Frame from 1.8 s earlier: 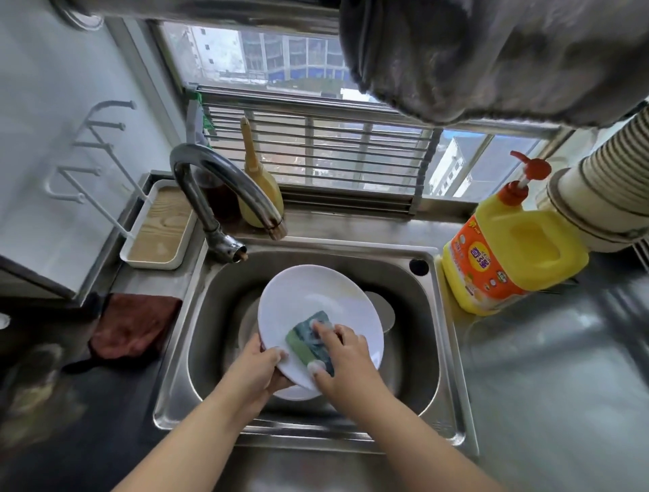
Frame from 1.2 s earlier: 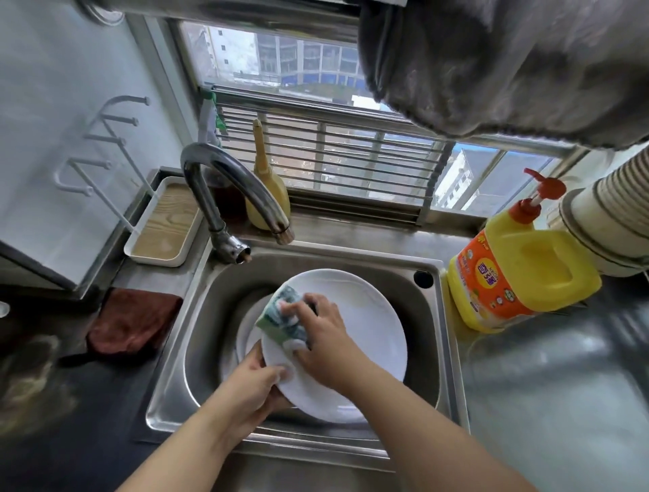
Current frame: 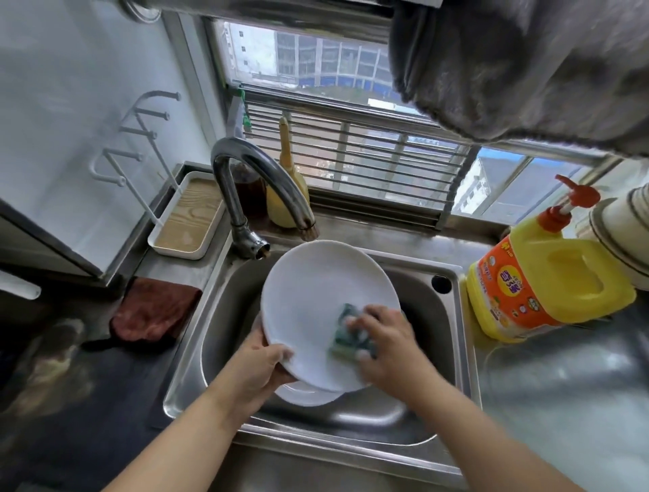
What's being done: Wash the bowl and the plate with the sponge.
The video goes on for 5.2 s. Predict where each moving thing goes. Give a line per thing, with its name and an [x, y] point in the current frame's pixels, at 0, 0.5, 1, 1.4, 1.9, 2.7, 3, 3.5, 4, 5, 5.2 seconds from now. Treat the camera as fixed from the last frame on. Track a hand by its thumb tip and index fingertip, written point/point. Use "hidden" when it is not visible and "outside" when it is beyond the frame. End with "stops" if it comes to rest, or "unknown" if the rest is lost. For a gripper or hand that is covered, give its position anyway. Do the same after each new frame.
white plate: [330, 314] [322, 308] [334, 307] [334, 301] [342, 292] [349, 290] [347, 288] [347, 293] [351, 308] [351, 301] [355, 306]
green sponge: [352, 334] [372, 335] [391, 331] [392, 339] [346, 333] [355, 333] [366, 324] [371, 332] [402, 333] [368, 340] [408, 330]
left hand: [294, 353]/[294, 308] [290, 347]/[291, 303] [298, 335]/[303, 298] [284, 316]/[298, 282] [340, 337]/[343, 304] [333, 342]/[344, 303] [336, 338]/[345, 300] [332, 340]/[339, 315] [319, 334]/[328, 302] [346, 352]/[353, 321] [329, 334]/[334, 312]
right hand: [362, 351]/[348, 324] [380, 348]/[368, 323] [399, 346]/[386, 323] [395, 366]/[381, 325] [347, 356]/[347, 322] [360, 346]/[354, 319] [380, 332]/[371, 307] [383, 342]/[372, 318] [413, 346]/[403, 315] [379, 351]/[371, 327] [423, 338]/[409, 311]

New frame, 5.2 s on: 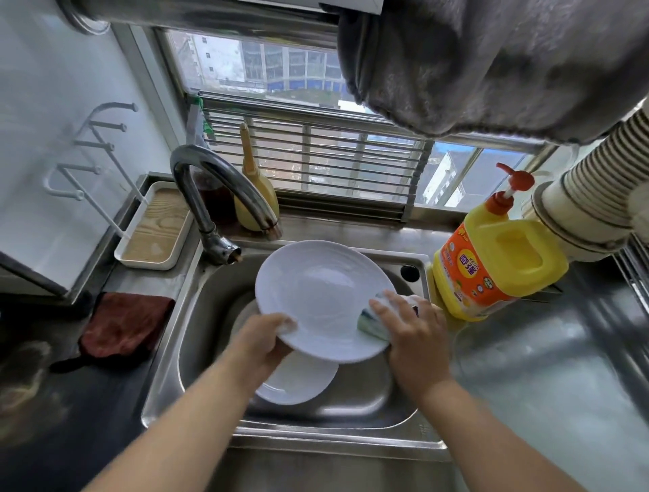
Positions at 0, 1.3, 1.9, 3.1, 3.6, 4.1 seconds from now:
white plate: [326, 300] [314, 302] [297, 313] [319, 319] [333, 321] [339, 320]
green sponge: [378, 319] [340, 352] [378, 332] [367, 309] [360, 241] [308, 266]
left hand: [303, 329]/[306, 308] [284, 328]/[292, 295] [263, 331]/[279, 304] [297, 290]/[305, 303] [302, 283]/[315, 299] [310, 286]/[321, 292]
right hand: [392, 324]/[377, 301] [348, 374]/[332, 330] [377, 334]/[368, 300] [363, 318]/[367, 262] [354, 246]/[365, 222] [299, 285]/[304, 245]

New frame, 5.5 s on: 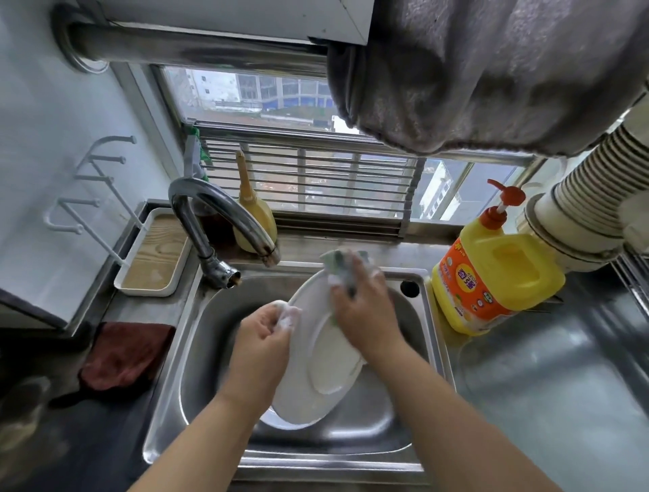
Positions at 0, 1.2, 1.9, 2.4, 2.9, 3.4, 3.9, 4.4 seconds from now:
white plate: [319, 348] [328, 352] [316, 321] [337, 338] [324, 349] [323, 324] [347, 340] [346, 344]
green sponge: [344, 269] [316, 287] [372, 342] [358, 273] [330, 271] [379, 316] [388, 286] [395, 287]
left hand: [294, 310]/[299, 330] [309, 304]/[302, 325] [277, 307]/[278, 330] [315, 288]/[323, 299] [303, 308]/[313, 316] [286, 295]/[287, 315] [310, 289]/[330, 294] [299, 299]/[325, 309]
right hand: [330, 277]/[337, 247] [304, 304]/[307, 261] [364, 324]/[359, 320] [342, 282]/[347, 244] [323, 279]/[327, 249] [377, 299]/[381, 290] [379, 286]/[378, 255] [397, 284]/[409, 266]

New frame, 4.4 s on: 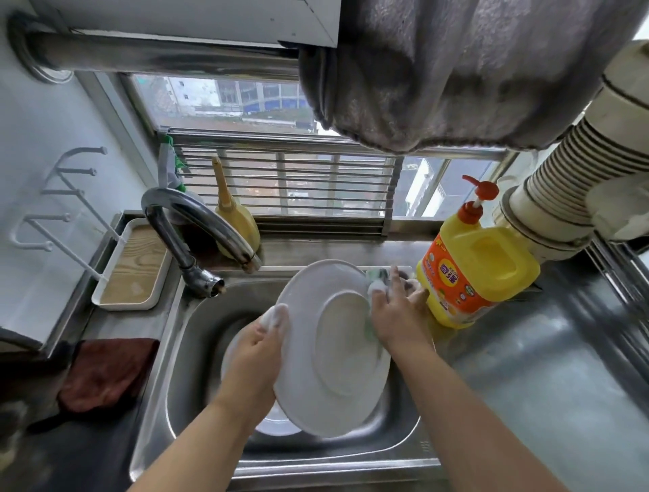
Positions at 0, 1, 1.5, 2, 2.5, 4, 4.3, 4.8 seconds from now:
white plate: [332, 347] [299, 346] [261, 350] [243, 352] [292, 341] [236, 354] [226, 355] [244, 353]
green sponge: [379, 286] [300, 304] [363, 349] [349, 363] [353, 396] [267, 351] [256, 349] [269, 344]
white plate with a yellow stain: [272, 416] [272, 416] [272, 416] [272, 416] [272, 416] [292, 381] [291, 359] [360, 333]
left hand: [282, 304]/[309, 313] [264, 312]/[288, 307] [257, 325]/[258, 338] [251, 332]/[242, 342] [279, 371]/[283, 365] [208, 413]/[212, 391] [200, 415]/[204, 389] [216, 401]/[220, 373]
right hand: [380, 283]/[392, 264] [294, 316]/[295, 285] [347, 345]/[339, 292] [334, 364]/[332, 352] [342, 400]/[332, 364] [322, 390]/[322, 390] [330, 372]/[324, 364] [417, 342]/[415, 340]

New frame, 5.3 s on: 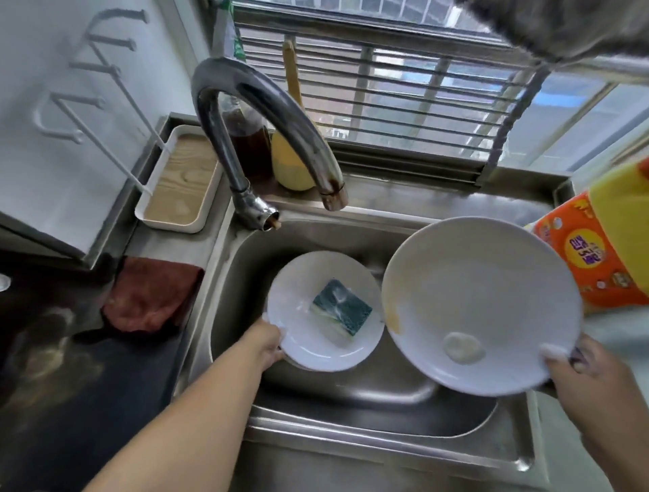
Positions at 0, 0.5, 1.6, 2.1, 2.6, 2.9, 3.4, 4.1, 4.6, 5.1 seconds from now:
white plate: [326, 310] [320, 313] [312, 327] stops
green sponge: [342, 307] [335, 320] [318, 297] [357, 304] [376, 321] [412, 330] [407, 264] [376, 264] [363, 341] [420, 331]
white plate with a yellow stain: [482, 305] [471, 317] [444, 326] [388, 318] [406, 354] [400, 359] [421, 363] [430, 371] [401, 334] [384, 310]
left hand: [282, 334]/[289, 312] [283, 334]/[288, 323] [326, 317]/[302, 294] [349, 322]/[295, 268] [358, 381]/[364, 340] [346, 389]/[353, 322] [363, 395]/[373, 317] [372, 397]/[384, 317] [355, 377]/[361, 314] [340, 356]/[345, 279]
right hand: [539, 351]/[530, 333] [541, 369]/[531, 360] [490, 363]/[491, 354] [438, 365]/[430, 354] [396, 358]/[396, 295] [417, 344]/[406, 291] [394, 277]/[401, 232] [369, 285]/[376, 248] [368, 361]/[351, 318] [425, 347]/[409, 314]

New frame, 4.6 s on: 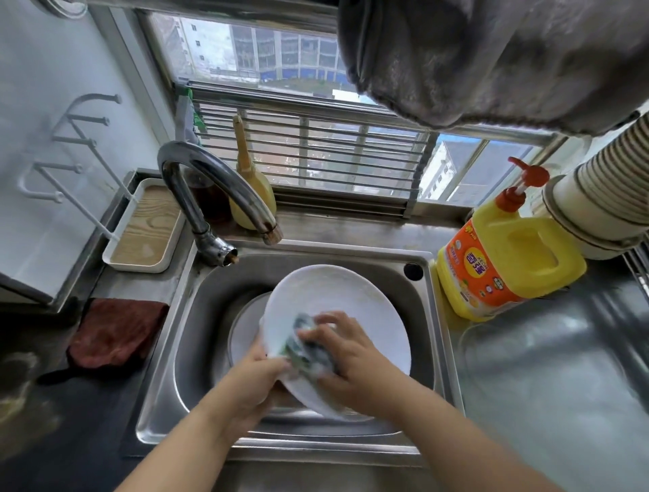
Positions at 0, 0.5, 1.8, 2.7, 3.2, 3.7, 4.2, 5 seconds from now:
green sponge: [306, 350] [358, 340] [377, 341] [349, 351] [375, 329] [348, 346] [382, 335] [392, 315]
white plate with a yellow stain: [337, 341] [320, 321] [316, 312] [339, 307] [336, 300] [335, 307] [335, 317] [331, 321]
left hand: [300, 381]/[308, 330] [286, 363]/[289, 299] [269, 315]/[279, 285] [315, 357]/[332, 328] [319, 335]/[321, 304] [318, 360]/[330, 328] [302, 345]/[310, 323] [298, 359]/[313, 324]
right hand: [311, 366]/[296, 332] [362, 352]/[349, 326] [375, 374]/[368, 332] [359, 368]/[351, 336] [382, 353]/[373, 317] [354, 370]/[345, 333] [396, 359]/[383, 320] [388, 322]/[385, 295]

